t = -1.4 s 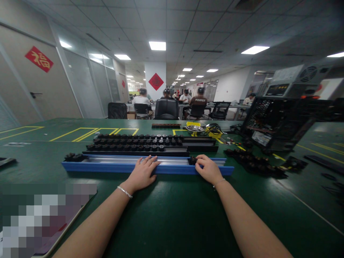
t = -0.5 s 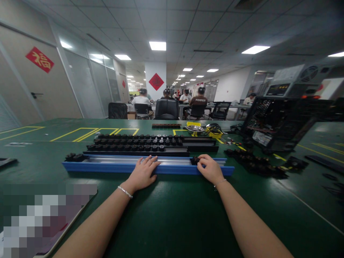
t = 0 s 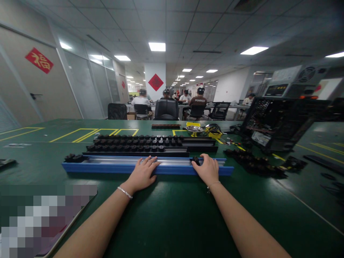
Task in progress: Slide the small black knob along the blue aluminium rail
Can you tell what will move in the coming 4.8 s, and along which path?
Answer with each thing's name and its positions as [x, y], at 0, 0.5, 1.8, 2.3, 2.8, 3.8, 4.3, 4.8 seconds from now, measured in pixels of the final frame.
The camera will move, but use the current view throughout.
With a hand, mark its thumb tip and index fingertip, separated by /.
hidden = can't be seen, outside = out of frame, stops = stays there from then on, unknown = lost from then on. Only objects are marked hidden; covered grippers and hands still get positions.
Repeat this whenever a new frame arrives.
small black knob: [196, 161] [198, 160] [205, 159] [206, 159] [207, 160] [210, 160] [211, 160] [214, 160]
right hand: [194, 162]/[200, 157] [196, 162]/[198, 157] [203, 162]/[204, 157] [204, 162]/[204, 157] [205, 162]/[206, 156] [207, 162]/[208, 160] [208, 162]/[210, 159] [211, 162]/[212, 159]

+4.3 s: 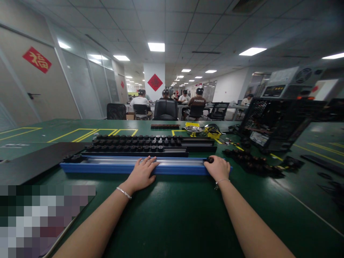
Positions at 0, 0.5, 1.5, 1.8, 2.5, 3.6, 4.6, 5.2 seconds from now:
small black knob: [210, 160] [213, 160] [216, 160] [216, 160] [217, 161] [222, 161] [226, 161] [230, 161]
right hand: [207, 162]/[209, 159] [210, 162]/[211, 159] [211, 162]/[214, 159] [212, 162]/[215, 159] [213, 162]/[214, 159] [217, 162]/[221, 159] [221, 163]/[224, 159] [225, 163]/[227, 159]

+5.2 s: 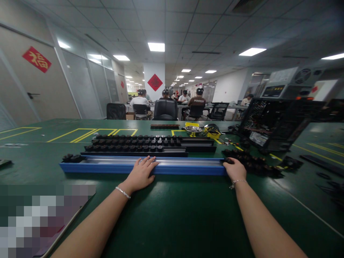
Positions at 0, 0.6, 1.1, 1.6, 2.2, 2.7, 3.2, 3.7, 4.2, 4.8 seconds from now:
small black knob: [230, 161] [248, 165] hidden hidden [287, 184] stops
left hand: [152, 176]/[159, 163] [152, 176]/[159, 163] [153, 175]/[159, 163] [154, 175]/[159, 164] [111, 159]/[99, 157] [102, 159]/[88, 160] [101, 159]/[87, 161] [101, 160]/[88, 162] [100, 161]/[88, 161] [98, 161]/[87, 162]
right hand: [225, 163]/[227, 159] [242, 166]/[247, 162] unknown

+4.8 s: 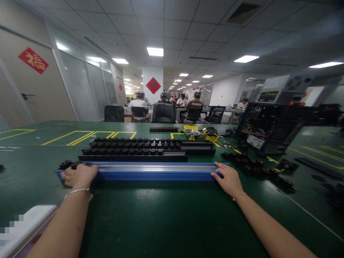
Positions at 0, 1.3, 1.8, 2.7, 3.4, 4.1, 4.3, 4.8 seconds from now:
small black knob: [76, 165] [79, 166] [85, 165] [88, 164] [91, 164] [94, 164] [95, 164] [97, 164]
left hand: [96, 165]/[85, 166] [100, 165]/[90, 165] [104, 163]/[96, 164] [105, 163]/[98, 163] [104, 163]/[101, 165] [106, 164]/[103, 165] stops

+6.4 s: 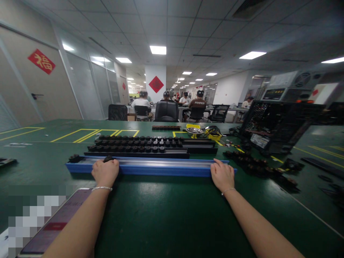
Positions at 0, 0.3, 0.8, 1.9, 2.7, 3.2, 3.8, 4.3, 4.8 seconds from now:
small black knob: [107, 159] [108, 159] [109, 160] [113, 160] [117, 160] [118, 160] stops
left hand: [114, 161]/[111, 163] [114, 161]/[111, 163] [116, 160]/[112, 163] [120, 162]/[119, 164] [124, 162]/[123, 165] [124, 162]/[123, 164] [125, 162]/[124, 165] stops

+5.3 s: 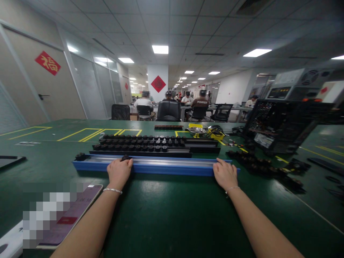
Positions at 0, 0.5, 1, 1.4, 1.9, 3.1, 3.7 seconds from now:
small black knob: [125, 158] [127, 158] [129, 159] [130, 159] [132, 159] [134, 158] [136, 159]
left hand: [132, 160]/[130, 164] [133, 160]/[130, 164] [136, 160]/[133, 164] [136, 161]/[134, 163] [138, 161]/[136, 163] [140, 161]/[138, 165] [142, 162]/[140, 164]

